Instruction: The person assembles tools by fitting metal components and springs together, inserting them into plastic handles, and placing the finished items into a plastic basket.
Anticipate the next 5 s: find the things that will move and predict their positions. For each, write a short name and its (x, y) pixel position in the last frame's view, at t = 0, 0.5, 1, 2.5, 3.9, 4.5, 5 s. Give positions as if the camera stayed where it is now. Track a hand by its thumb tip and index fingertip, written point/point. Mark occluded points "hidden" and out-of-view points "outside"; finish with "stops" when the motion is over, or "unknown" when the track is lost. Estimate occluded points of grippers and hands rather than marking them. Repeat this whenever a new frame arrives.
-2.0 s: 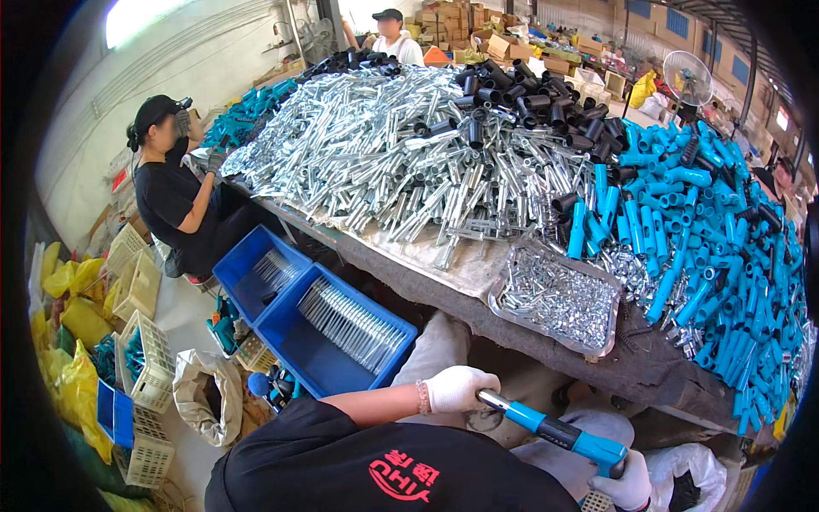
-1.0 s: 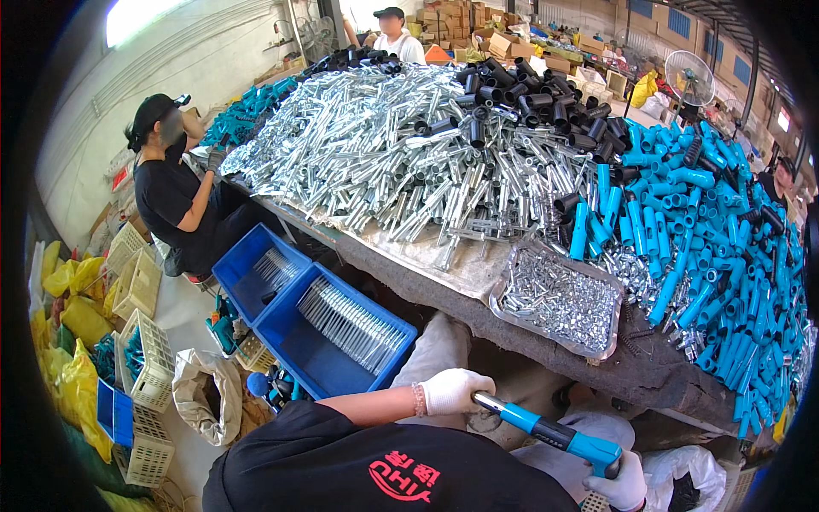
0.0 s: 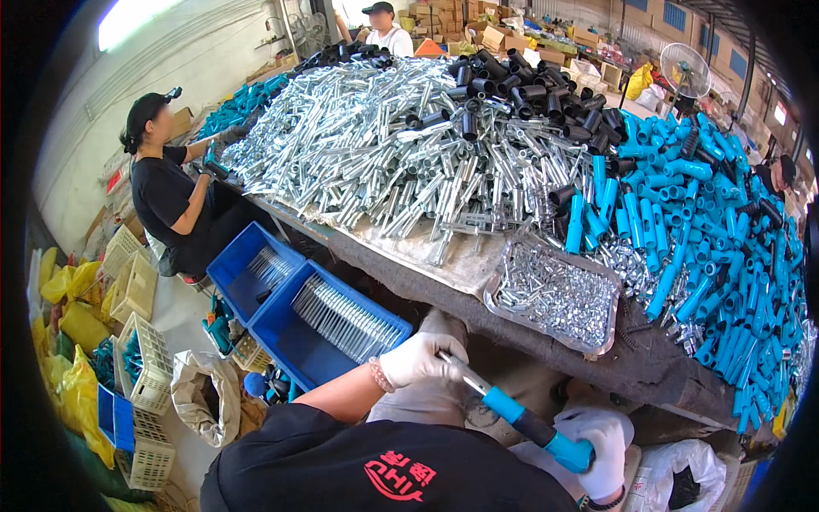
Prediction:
assembled teal and black tool: (527, 424) (484, 393) (506, 379) (490, 397) (481, 399) (478, 403) (504, 384)
left hand: (462, 378)/(464, 363) (413, 288)/(416, 320) (423, 273)/(429, 307) (428, 286)/(417, 318) (417, 284)/(411, 319) (407, 280)/(404, 321) (432, 269)/(454, 310)
right hand: (564, 454)/(580, 441) (535, 422)/(541, 411) (531, 421)/(537, 408) (513, 435)/(526, 421) (500, 434)/(514, 422) (502, 436)/(515, 422) (530, 427)/(544, 408)

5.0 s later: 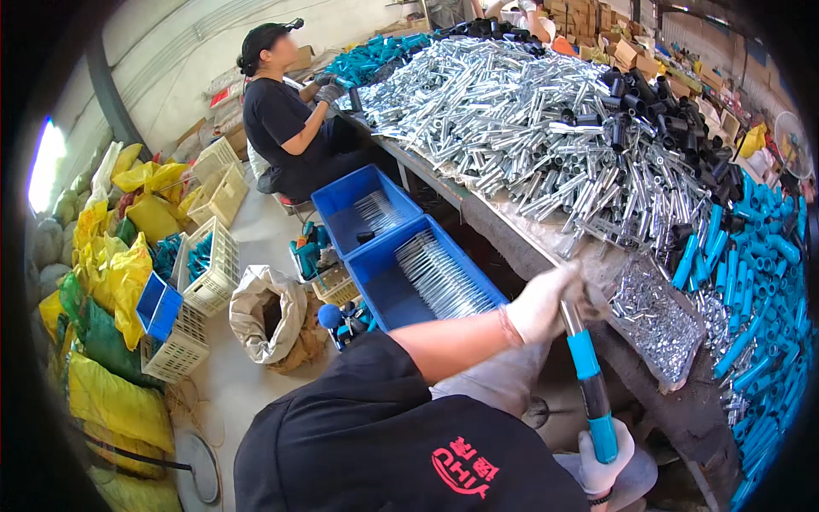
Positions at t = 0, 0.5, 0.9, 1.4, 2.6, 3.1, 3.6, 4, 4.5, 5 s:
assembled teal and black tool: (592, 388) (560, 501) outside (484, 508) hidden hidden hidden hidden hidden hidden
slotted steel tube: hidden hidden hidden hidden hidden hidden hidden hidden (728, 256) (683, 285)
left hand: (576, 259)/(584, 302) (592, 491)/(631, 468) (570, 395)/(577, 386) (565, 364)/(561, 357) (536, 354)/(541, 352) (554, 311)/(562, 309) (602, 237)/(603, 232) (645, 226)/(645, 211) (664, 226)/(668, 210) (581, 396)/(594, 385)
right hand: (586, 440)/(606, 425) (593, 504)/(610, 504) outside outside (707, 250)/(707, 249) (702, 217)/(709, 222) (702, 220)/(708, 222) (697, 219)/(709, 224) (728, 257)/(724, 256) (604, 369)/(601, 350)

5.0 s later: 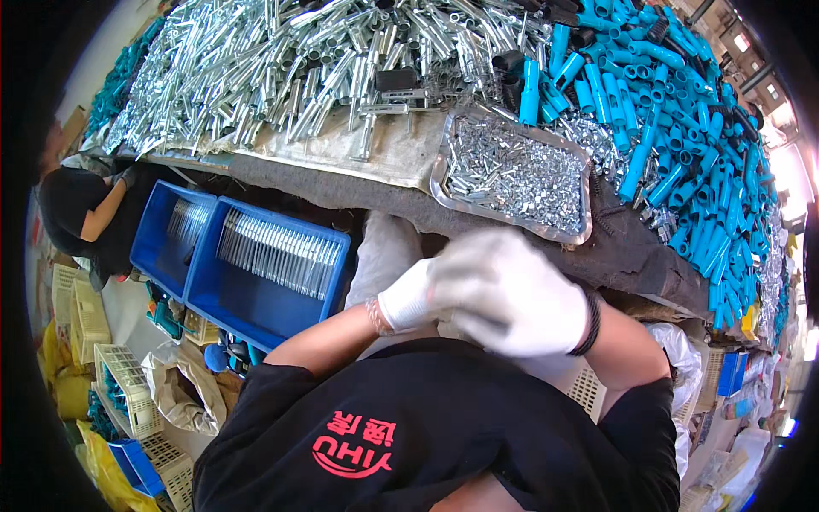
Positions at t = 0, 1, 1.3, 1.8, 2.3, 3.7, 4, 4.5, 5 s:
slotted steel tube: (539, 122) (412, 256) (396, 279) (355, 316) hidden (447, 293) (466, 306) (473, 309) (479, 305)
thin steel rod: hidden hidden hidden hidden hidden (532, 292) (514, 302) (501, 306) hidden
left hand: (476, 300)/(484, 279) (389, 266)/(392, 272) (390, 301)/(392, 284) (349, 331)/(357, 301) (290, 273)/(290, 269) (425, 303)/(433, 283) (443, 312)/(451, 296) (453, 319)/(453, 306) (463, 313)/(460, 303)
right hand: (478, 287)/(458, 270) (497, 233)/(497, 217) (451, 270)/(456, 261) (382, 310)/(384, 299) (421, 301)/(414, 287) (547, 296)/(549, 292) (515, 303)/(521, 295) (504, 303)/(501, 301) (511, 296)/(510, 293)

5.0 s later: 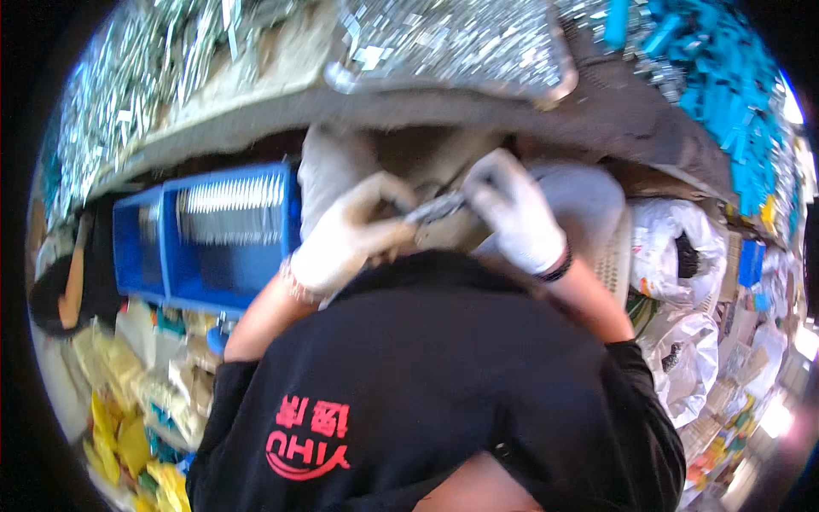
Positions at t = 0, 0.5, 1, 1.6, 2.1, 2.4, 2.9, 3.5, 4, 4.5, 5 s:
slotted steel tube: (435, 209) (416, 201) (384, 214) (390, 239) hidden hidden hidden hidden hidden (361, 254) (370, 226)
teal slotted plastic sleeve: (617, 22) (617, 19) (506, 175) (458, 206) (432, 239) (407, 222) (390, 181) (385, 203) (404, 210) (407, 179) (403, 131)
left hand: (414, 224)/(411, 211) (383, 222)/(392, 216) (354, 218)/(358, 223) (379, 228)/(379, 234) (381, 221)/(391, 209) (395, 225)/(417, 214) (374, 200)/(398, 192) (378, 217)/(398, 220) (390, 232)/(412, 204) (377, 202)/(405, 166) (380, 137)/(420, 132)
right hand: (476, 187)/(474, 183) (607, 18)/(635, 22) (527, 175)/(523, 163) (474, 191)/(470, 187) (445, 232)/(443, 220) (415, 209)/(419, 191) (430, 32)/(426, 15) (407, 183)/(403, 171) (416, 222)/(422, 200) (517, 82)/(523, 66) (516, 53)/(510, 43)

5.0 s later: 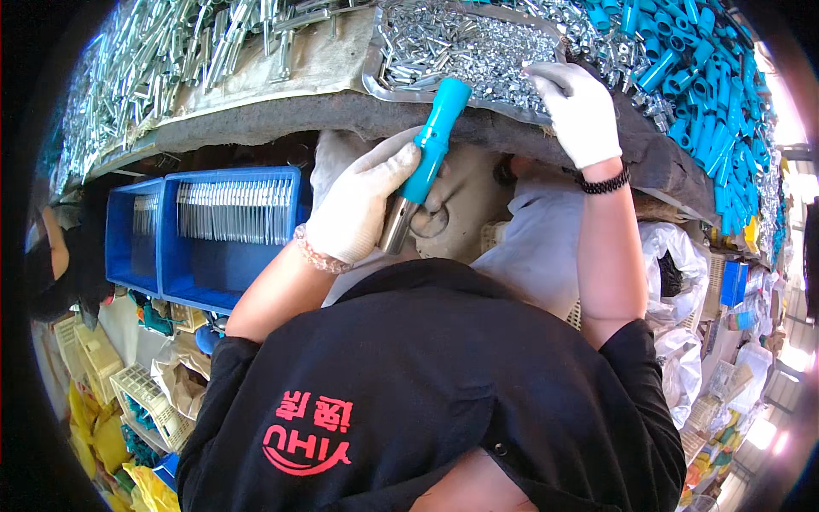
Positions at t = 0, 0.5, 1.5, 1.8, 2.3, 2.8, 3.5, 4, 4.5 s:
slotted steel tube: (398, 225) (389, 230) (373, 238) (382, 248) (329, 233) (314, 269) hidden hidden hidden
teal slotted plastic sleeve: (434, 141) (439, 142) (392, 140) (404, 135) (321, 132) (297, 191) (440, 197) (450, 222) (461, 179)
black plastic collar: hidden hidden hidden hidden outside outside (550, 150) (485, 203) (483, 164)
left hand: (421, 143)/(447, 143) (438, 170)/(435, 126) (363, 126)/(410, 133) (371, 123)/(426, 127) (285, 131)/(346, 147) (274, 186)/(316, 184) (435, 204)/(438, 211) (456, 205)/(467, 199) (462, 183)/(473, 169)
right hand: (535, 80)/(530, 70) (450, 159)/(460, 147) (498, 93)/(492, 85) (431, 153)/(430, 141) (359, 118)/(392, 114) outside (538, 173)/(542, 116) (452, 234)/(473, 149) (613, 85)/(616, 76)

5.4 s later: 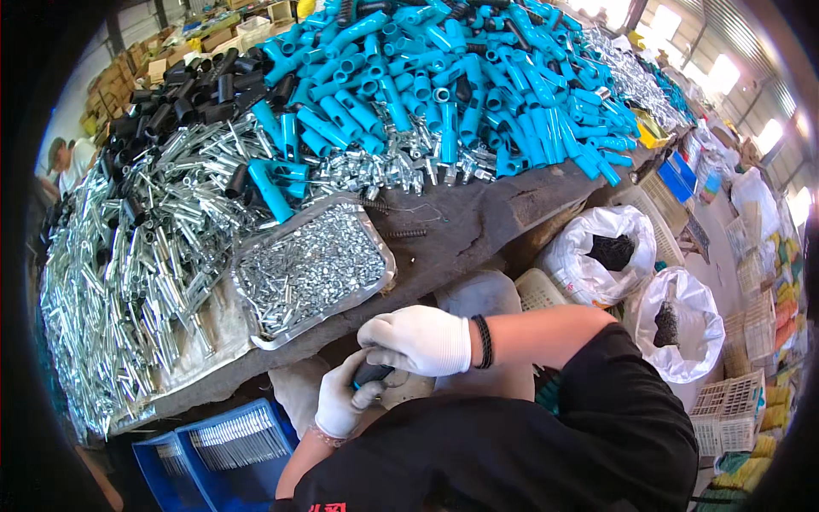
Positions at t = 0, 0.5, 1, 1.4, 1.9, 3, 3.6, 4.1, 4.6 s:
teal slotted plastic sleeve: (342, 368) (341, 364) (328, 402) (336, 461) (346, 418) (351, 424) (344, 427) (349, 429) (361, 437)
black plastic collar: (371, 374) (340, 360) (327, 398) (338, 448) (351, 409) (362, 415) (356, 424) (359, 424) (373, 428)
teal pistol-grip handle: hidden hidden (366, 333) (375, 404) (388, 366) (406, 368) (397, 396) (397, 400) (402, 385)
left hand: (385, 388)/(370, 350) (341, 373)/(347, 359) (350, 412)/(328, 381) (333, 447)/(372, 442) (372, 422)/(344, 393) (374, 425)/(359, 395) (374, 430)/(366, 399) (374, 430)/(372, 404) (384, 439)/(366, 410)
right hand: (380, 362)/(373, 346) (527, 67)/(543, 62) (381, 349)/(357, 317) (396, 385)/(361, 395) (391, 388)/(374, 353) (417, 356)/(398, 323) (414, 371)/(371, 365) (416, 362)/(382, 359) (366, 290)/(376, 286)

